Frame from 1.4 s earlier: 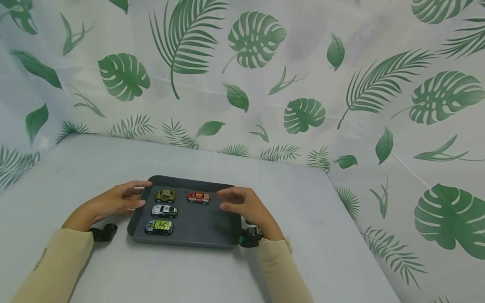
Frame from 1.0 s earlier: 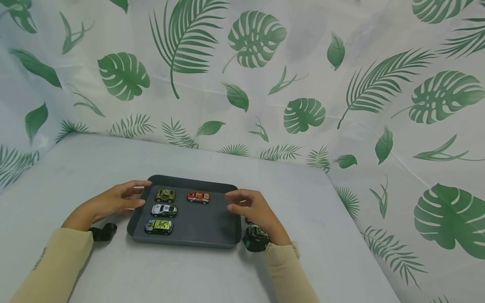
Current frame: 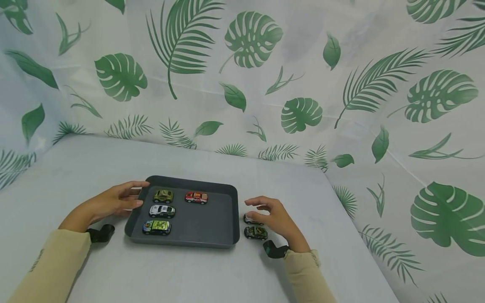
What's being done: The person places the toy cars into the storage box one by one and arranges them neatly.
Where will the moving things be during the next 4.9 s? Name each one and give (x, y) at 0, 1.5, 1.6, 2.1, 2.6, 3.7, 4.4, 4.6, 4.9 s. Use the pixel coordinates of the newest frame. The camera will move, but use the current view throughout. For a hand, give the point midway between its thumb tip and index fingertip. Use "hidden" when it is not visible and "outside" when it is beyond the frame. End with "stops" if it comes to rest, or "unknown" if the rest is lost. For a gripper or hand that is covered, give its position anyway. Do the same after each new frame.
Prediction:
white and pink toy car: (252, 218) (254, 217) (255, 218) (255, 218) (255, 218) (255, 212) (249, 211) (245, 210) (239, 209)
right hand: (255, 208) (264, 214) (264, 214) (263, 217) (263, 217) (264, 212) (257, 211) (253, 210) (248, 209)

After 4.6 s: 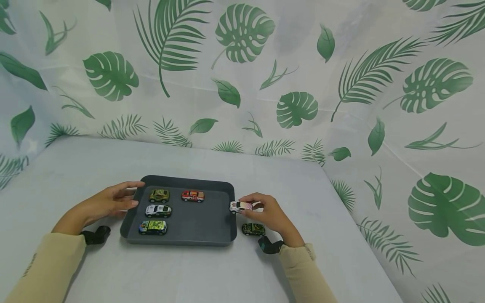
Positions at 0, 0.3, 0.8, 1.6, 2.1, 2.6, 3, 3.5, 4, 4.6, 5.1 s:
white and pink toy car: (241, 207) (236, 206) (228, 207) (211, 208) (202, 211) (196, 211) (192, 212) stops
right hand: (249, 207) (244, 206) (235, 206) (219, 208) (211, 210) (205, 211) (202, 210) (200, 209) (200, 209) (205, 205) (210, 210)

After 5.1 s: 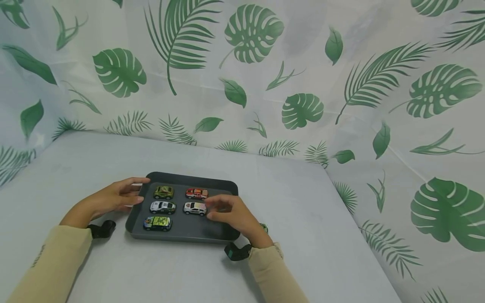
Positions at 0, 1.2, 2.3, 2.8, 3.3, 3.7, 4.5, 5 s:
green and black camouflage toy car: (264, 227) (264, 227) (264, 227) (259, 227) (259, 226) (258, 227) (257, 223) (255, 221)
right hand: (215, 208) (242, 209) (259, 215) (261, 222) (263, 227) (264, 229) (262, 223) (260, 221)

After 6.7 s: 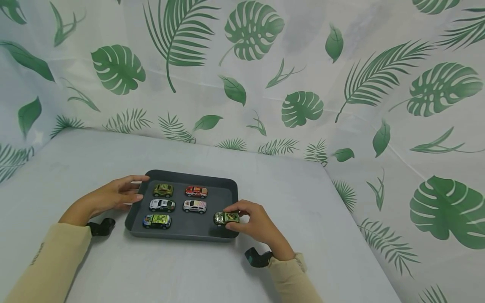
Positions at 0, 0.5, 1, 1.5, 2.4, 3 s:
green and black camouflage toy car: (227, 219) (216, 218) (209, 217) (203, 219) (194, 220) (192, 220)
right hand: (233, 218) (223, 218) (215, 217) (210, 218) (201, 220) (199, 221)

